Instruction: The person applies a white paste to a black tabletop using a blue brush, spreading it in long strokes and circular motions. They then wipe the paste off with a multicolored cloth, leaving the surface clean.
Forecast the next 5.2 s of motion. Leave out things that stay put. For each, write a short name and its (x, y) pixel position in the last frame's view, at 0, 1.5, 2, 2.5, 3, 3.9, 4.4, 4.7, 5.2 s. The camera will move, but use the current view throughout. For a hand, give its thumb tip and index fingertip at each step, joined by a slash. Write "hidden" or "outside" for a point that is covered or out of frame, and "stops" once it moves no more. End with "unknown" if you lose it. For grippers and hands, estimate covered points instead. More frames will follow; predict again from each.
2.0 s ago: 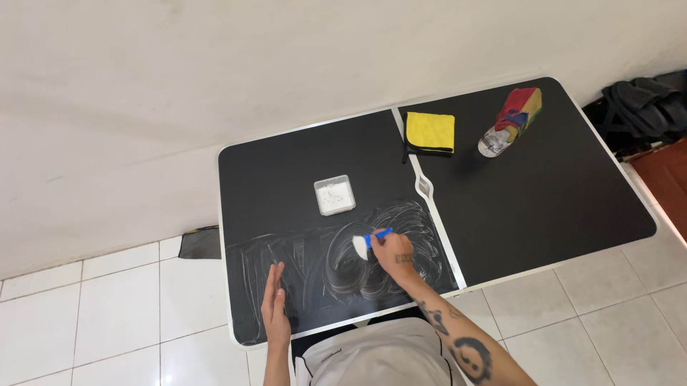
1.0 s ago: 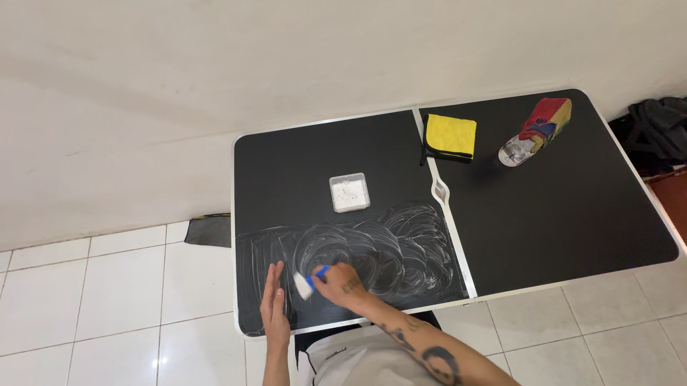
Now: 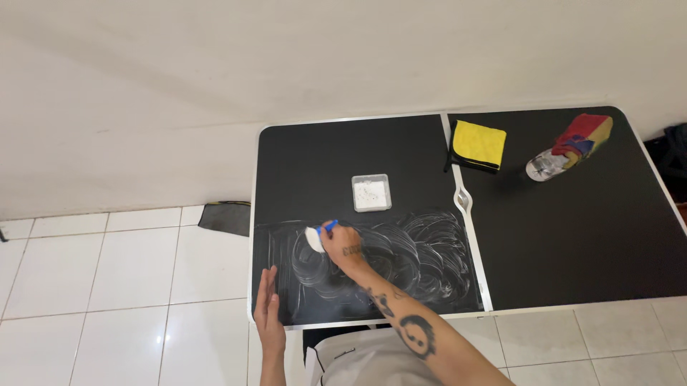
blue brush with white bristles: (324, 228) (313, 293) (383, 280) (433, 258) (468, 249) (428, 225) (436, 227) (406, 264) (437, 244)
left hand: (275, 292)/(265, 268) (277, 286)/(268, 261) (295, 276)/(289, 252) (325, 266)/(318, 241) (337, 263)/(331, 237) (330, 266)/(323, 241) (330, 263)/(324, 238) (332, 262)/(326, 237) (339, 266)/(333, 241)
right hand: (321, 228)/(323, 229) (315, 292)/(315, 290) (384, 280)/(384, 276) (432, 258)/(433, 255) (464, 247)/(465, 247) (426, 226)/(425, 226) (432, 226)/(433, 226) (409, 260)/(407, 259) (436, 245)/(434, 244)

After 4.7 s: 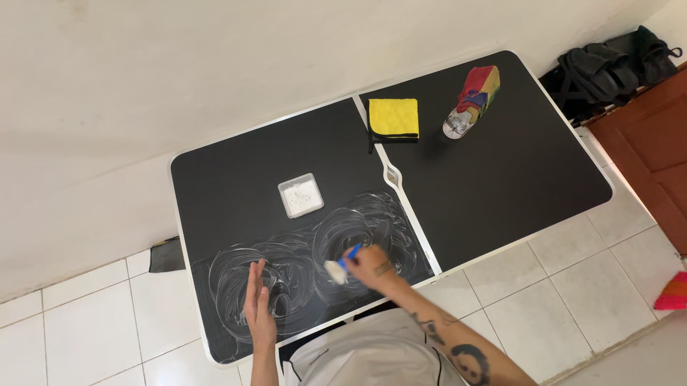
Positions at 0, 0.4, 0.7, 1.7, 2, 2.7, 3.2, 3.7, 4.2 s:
blue brush with white bristles: (347, 259) (371, 231) (398, 258) (395, 271) (423, 268) (378, 267) (324, 250) (276, 297) (207, 270)
left hand: (266, 287)/(254, 263) (275, 288)/(263, 264) (271, 286)/(259, 262) (277, 290)/(267, 266) (278, 298)/(267, 273) (256, 314)/(244, 290) (241, 313)/(230, 289) (206, 325)/(197, 302) (175, 348)/(168, 324)
right hand: (347, 255)/(346, 254) (369, 232)/(368, 232) (392, 256)/(393, 255) (398, 271)/(396, 267) (419, 273)/(417, 269) (371, 269)/(372, 267) (320, 254)/(321, 251) (273, 299)/(276, 298) (202, 272)/(205, 272)

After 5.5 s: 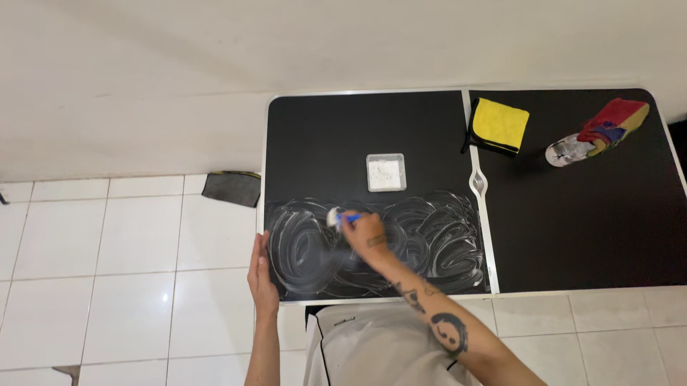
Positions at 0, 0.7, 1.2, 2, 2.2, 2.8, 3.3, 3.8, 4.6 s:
blue brush with white bristles: (346, 220) (405, 270) (446, 225) (479, 253) (451, 284) (484, 288) (470, 244) (496, 234) (459, 218)
left hand: (261, 258)/(258, 236) (289, 252)/(287, 230) unknown
right hand: (341, 223)/(343, 225) (401, 273)/(402, 269) (441, 223)/(441, 221) (473, 250)/(471, 247) (447, 285)/(445, 281) (484, 281)/(482, 281) (468, 245)/(465, 243) (491, 233)/(491, 233) (457, 215)/(458, 213)

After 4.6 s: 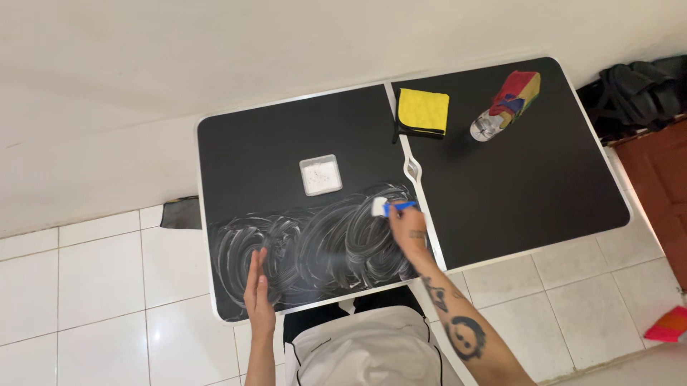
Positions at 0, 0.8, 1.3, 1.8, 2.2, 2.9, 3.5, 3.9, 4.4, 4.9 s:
blue brush with white bristles: (395, 208) (263, 220) (405, 195) (352, 235) (406, 213) (423, 213) (383, 239) (451, 190) (516, 127) (349, 160)
left hand: (263, 274)/(255, 251) (220, 291)/(213, 269) (254, 270)/(246, 245) (274, 264)/(265, 239) (288, 262)/(277, 238) (297, 265)/(287, 240) (286, 266)/(277, 240) (279, 266)/(272, 247) (313, 246)/(311, 250) (308, 197)/(299, 192)
right hand: (392, 205)/(394, 203) (261, 218)/(264, 219) (404, 193)/(407, 194) (349, 234)/(351, 232) (403, 211)/(405, 211) (419, 211)/(421, 210) (381, 238)/(381, 236) (454, 186)/(449, 185) (521, 128)/(512, 125) (352, 162)/(351, 159)

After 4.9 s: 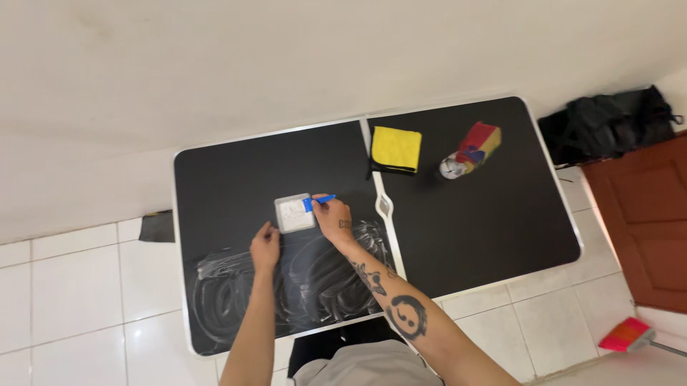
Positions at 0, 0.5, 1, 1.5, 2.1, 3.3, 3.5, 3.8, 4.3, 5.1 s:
blue brush with white bristles: (315, 202) (321, 205) (421, 210) (485, 214) (495, 206) stops
square plastic tub of white paste: (294, 213) (309, 204) (406, 204) (471, 207) (480, 199) stops
multicolored cloth: (479, 143) (479, 143) (479, 143) (484, 147) (494, 141) (350, 273) (351, 269) (364, 266) (389, 222) (273, 230)
left hand: (276, 231)/(268, 223) (294, 214)/(292, 205) (388, 194)/(386, 188) (486, 153)/(473, 134) (488, 142)/(481, 138) (348, 278)/(340, 265) (347, 272)/(344, 262) (353, 267)/(353, 255) (231, 277)/(231, 267) (175, 294)/(184, 290)
right hand: (318, 203)/(318, 199) (321, 207)/(329, 202) (417, 212)/(420, 215) (479, 215)/(482, 219) (499, 225)/(523, 233) (353, 277)/(350, 270) (354, 270)/(357, 263) (365, 262)/(365, 253) (390, 230)/(395, 221) (277, 240)/(281, 231)

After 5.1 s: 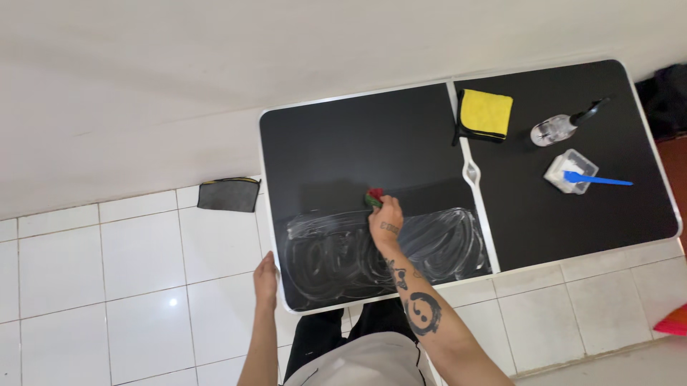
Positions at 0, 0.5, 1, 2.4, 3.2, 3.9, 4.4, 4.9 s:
multicolored cloth: (374, 198) (290, 209) (264, 235) (314, 294) (438, 269) (490, 260) (481, 277) (488, 270)
left hand: (270, 257)/(273, 254) (263, 251)/(269, 249) (239, 254)/(251, 251) (264, 279)/(264, 263) (284, 290)/(275, 274) (395, 278)/(392, 259) (479, 303)/(470, 271) (485, 298)/(481, 269)
right hand: (378, 208)/(381, 199) (297, 218)/(298, 203) (276, 236)/(263, 226) (318, 310)/(307, 309) (442, 286)/(428, 282) (492, 261)/(493, 243) (488, 276)/(490, 266) (498, 281)/(483, 267)

